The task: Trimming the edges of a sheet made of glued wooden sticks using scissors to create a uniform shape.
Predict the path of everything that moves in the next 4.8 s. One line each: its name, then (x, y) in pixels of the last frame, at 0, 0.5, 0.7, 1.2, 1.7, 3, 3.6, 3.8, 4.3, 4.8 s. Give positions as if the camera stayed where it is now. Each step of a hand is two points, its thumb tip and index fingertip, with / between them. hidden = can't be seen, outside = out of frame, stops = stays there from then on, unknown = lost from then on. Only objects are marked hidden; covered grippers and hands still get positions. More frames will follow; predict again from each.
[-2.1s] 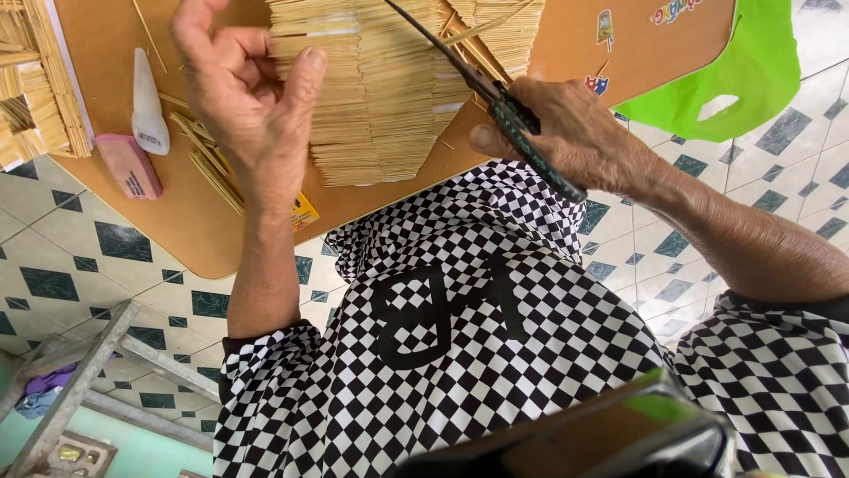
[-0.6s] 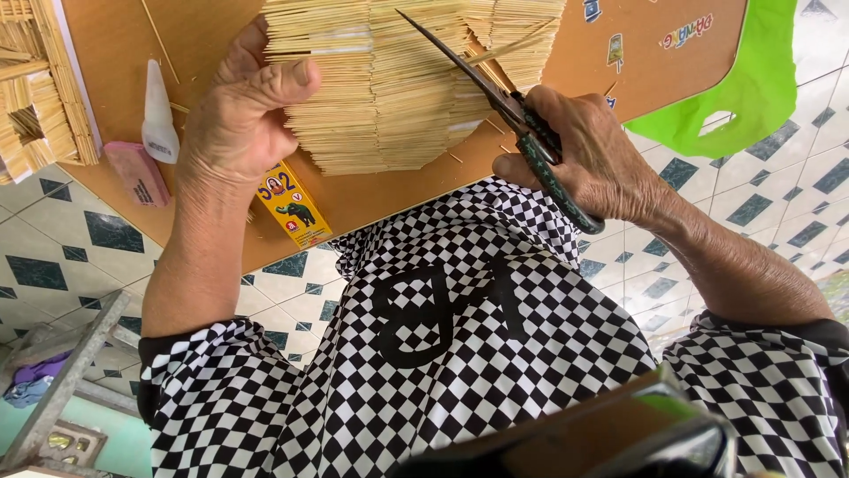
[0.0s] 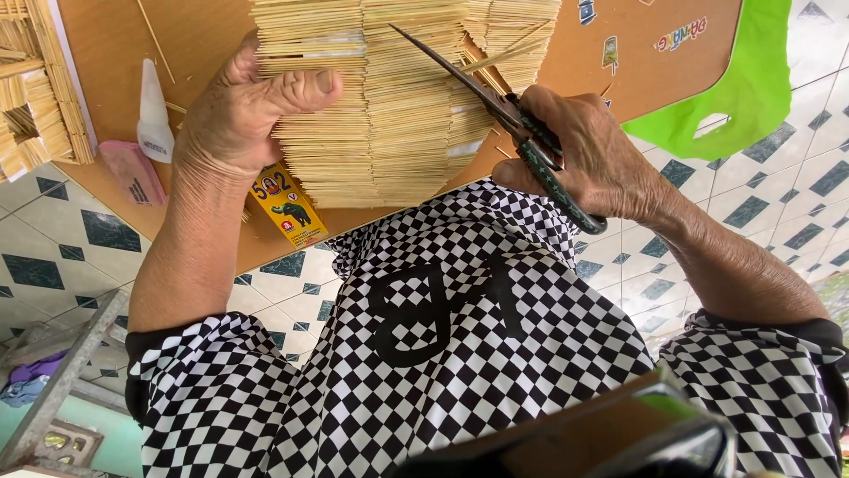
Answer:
sheet of glued wooden sticks: (374, 93) (372, 77) (374, 83) (367, 81) (357, 82) (355, 105) (325, 88) (330, 83) (349, 85) (350, 85)
large dark-handled scissors: (509, 117) (510, 115) (507, 115) (491, 105) (490, 105) (503, 100) (511, 92) (520, 87) (513, 86) (531, 98)
left hand: (330, 85)/(326, 39) (324, 110)/(335, 79) (335, 88)/(331, 53) (330, 91)/(329, 63) (321, 83)/(325, 50) (299, 95)/(291, 47) (267, 93)/(261, 57) (273, 86)/(265, 44) (286, 78)/(296, 78) (290, 77)/(297, 57)
right hand: (498, 172)/(531, 143) (494, 191)/(536, 139) (498, 163)/(539, 138) (494, 155)/(526, 145) (481, 153)/(519, 136) (497, 190)/(551, 129) (513, 176)/(544, 123) (516, 172)/(548, 118) (506, 178)/(540, 108) (531, 196)/(565, 123)

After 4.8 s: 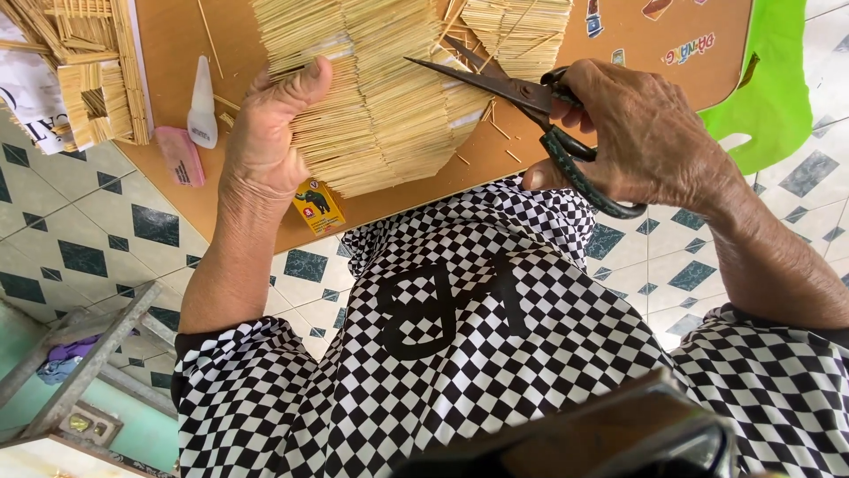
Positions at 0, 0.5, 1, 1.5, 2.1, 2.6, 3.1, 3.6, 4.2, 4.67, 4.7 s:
sheet of glued wooden sticks: (371, 82) (305, 60) (367, 38) (467, 31) (386, 31) (402, 59) (395, 66) (386, 73) (401, 83) (409, 94) (410, 92)
large dark-handled scissors: (533, 98) (557, 121) (467, 172) (430, 147) (620, 113) (580, 73) (577, 84) (591, 113) (574, 113) (559, 120) (558, 120)
left hand: (320, 72)/(328, 57) (227, 42)/(234, 33) outside (402, 21)/(387, 5) (329, 18)/outside (355, 80)/(340, 73) (356, 92)/(343, 72) (341, 72)/(310, 42) (357, 96)/(341, 79) (371, 116)/(358, 95) (370, 110)/(354, 90)
right hand: (530, 187)/(567, 124) (611, 193)/(585, 175) (571, 237)/(480, 225) (520, 168)/(437, 230) (624, 218)/(600, 143) (588, 163)/(580, 98) (593, 174)/(565, 103) (608, 199)/(585, 134) (589, 199)/(572, 132) (572, 204)/(565, 139) (571, 204)/(566, 139)

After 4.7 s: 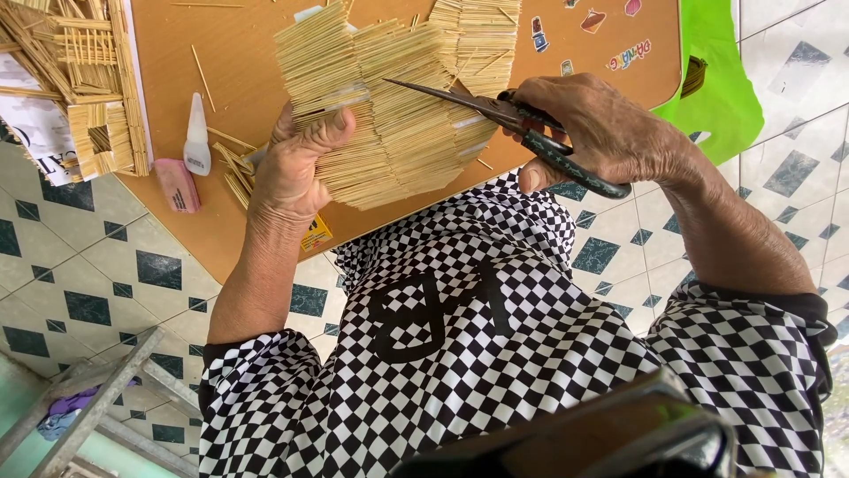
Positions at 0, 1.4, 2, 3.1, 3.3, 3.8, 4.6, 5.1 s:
sheet of glued wooden sticks: (381, 110) (369, 121) (374, 120) (370, 123) (371, 120) (369, 119) (360, 102) (362, 97)
large dark-handled scissors: (507, 116) (475, 131) (476, 128) (470, 129) (469, 124) (465, 122) (467, 112) (465, 105)
left hand: (345, 128)/(330, 111) (329, 117)/(345, 116) (338, 123)/(348, 116) (340, 136)/(344, 118) (343, 164)/(345, 122) (340, 147)/(341, 110) (342, 136)/(330, 87) (348, 110)/(341, 84)
right hand: (525, 187)/(520, 135) (463, 171)/(503, 156) (470, 173)/(500, 152) (464, 162)/(502, 154) (464, 171)/(502, 152) (457, 171)/(500, 150) (461, 159)/(499, 140) (461, 147)/(490, 137)

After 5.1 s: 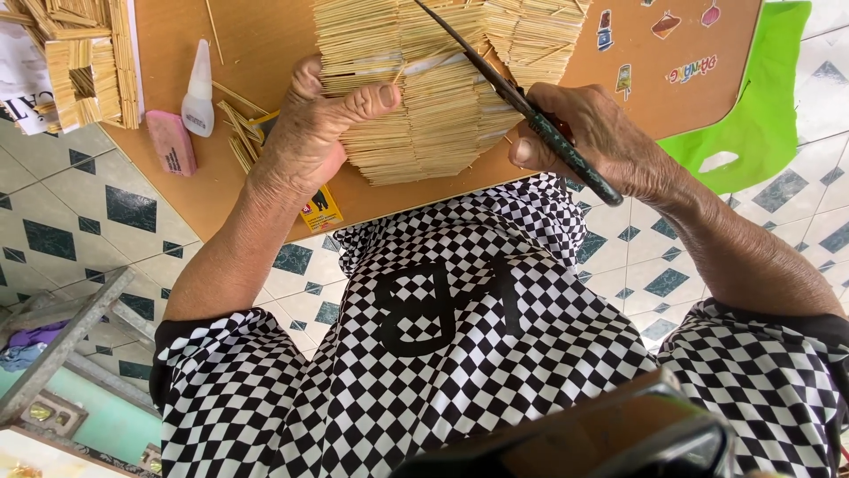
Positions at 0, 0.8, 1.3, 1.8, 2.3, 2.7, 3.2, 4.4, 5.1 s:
sheet of glued wooden sticks: (409, 80) (383, 71) (392, 78) (384, 78) (391, 84) (389, 87) (390, 91) (377, 99) (355, 84)
large dark-handled scissors: (520, 104) (567, 111) (446, 24) (305, 91) (311, 123) (311, 125) (312, 129) (353, 84) hidden
left hand: (391, 93)/(386, 60) (366, 73)/(346, 46) (366, 80)/(313, 49) (373, 93)/(327, 83) (327, 77)/(330, 71) (322, 75)/(329, 66) (331, 67)/(353, 59) (356, 96)/(340, 63) (327, 92)/(310, 78)
right hand: (512, 154)/(537, 141) (558, 166)/(582, 162) (513, 71)/(485, 36) (373, 33)/(371, 35) (391, 50)/(375, 54) (357, 53)/(364, 55) (354, 78)/(354, 57) (425, 29)/(413, 23) unknown

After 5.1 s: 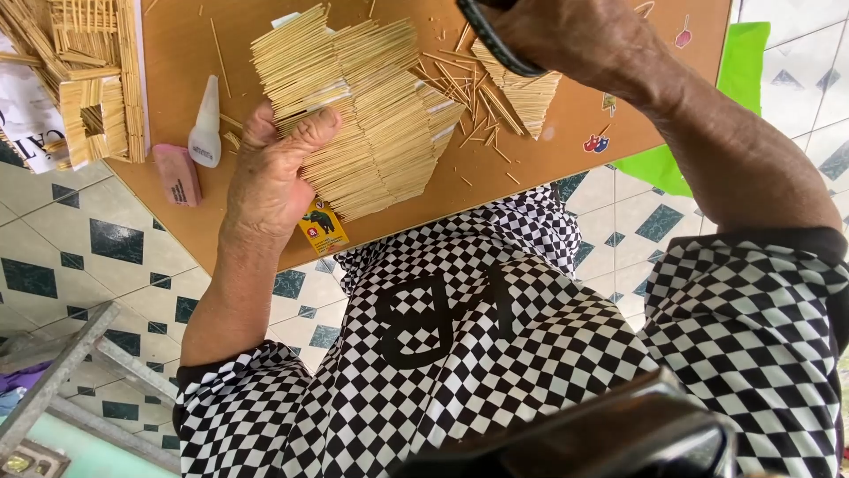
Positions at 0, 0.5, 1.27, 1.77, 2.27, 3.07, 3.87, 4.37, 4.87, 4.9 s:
sheet of glued wooden sticks: (358, 113) (364, 114) (392, 105) (394, 110) (388, 113) (397, 113) (412, 93) (414, 95) (417, 103) (417, 102)
large dark-handled scissors: hidden hidden (485, 36) (470, 47) (595, 49) (513, 99) (500, 71) (503, 77) stops
left hand: (331, 121)/(315, 109) (351, 157)/(343, 133) (340, 104)/(310, 107) (388, 90)/(373, 65) (381, 89)/(370, 58) (388, 93)/(373, 77) (400, 87)/(381, 52) (406, 84)/(382, 46) (404, 93)/(352, 65) (405, 93)/(357, 63)

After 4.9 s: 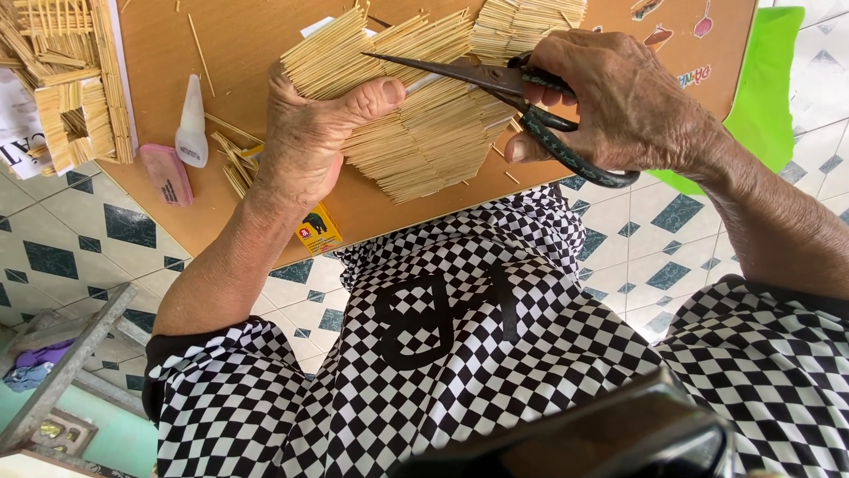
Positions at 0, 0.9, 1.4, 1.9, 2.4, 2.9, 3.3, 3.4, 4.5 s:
large dark-handled scissors: (504, 82) (503, 94) (496, 91) (491, 93) (492, 101) (491, 92) (488, 91) (486, 91) (479, 86)
left hand: (396, 95)/(344, 64) (404, 93)/(380, 62) (398, 85)/(382, 59) (394, 95)/(373, 67) (392, 101)/(371, 71) (390, 89)/(363, 64) (400, 100)/(381, 63) stops
right hand: (509, 155)/(551, 100) (513, 133)/(555, 119) (526, 123)/(558, 122) (484, 158)/(540, 114) (528, 129)/(543, 126) (490, 148)/(544, 124) (476, 158)/(541, 121) (476, 157)/(539, 120) (478, 166)/(527, 111)

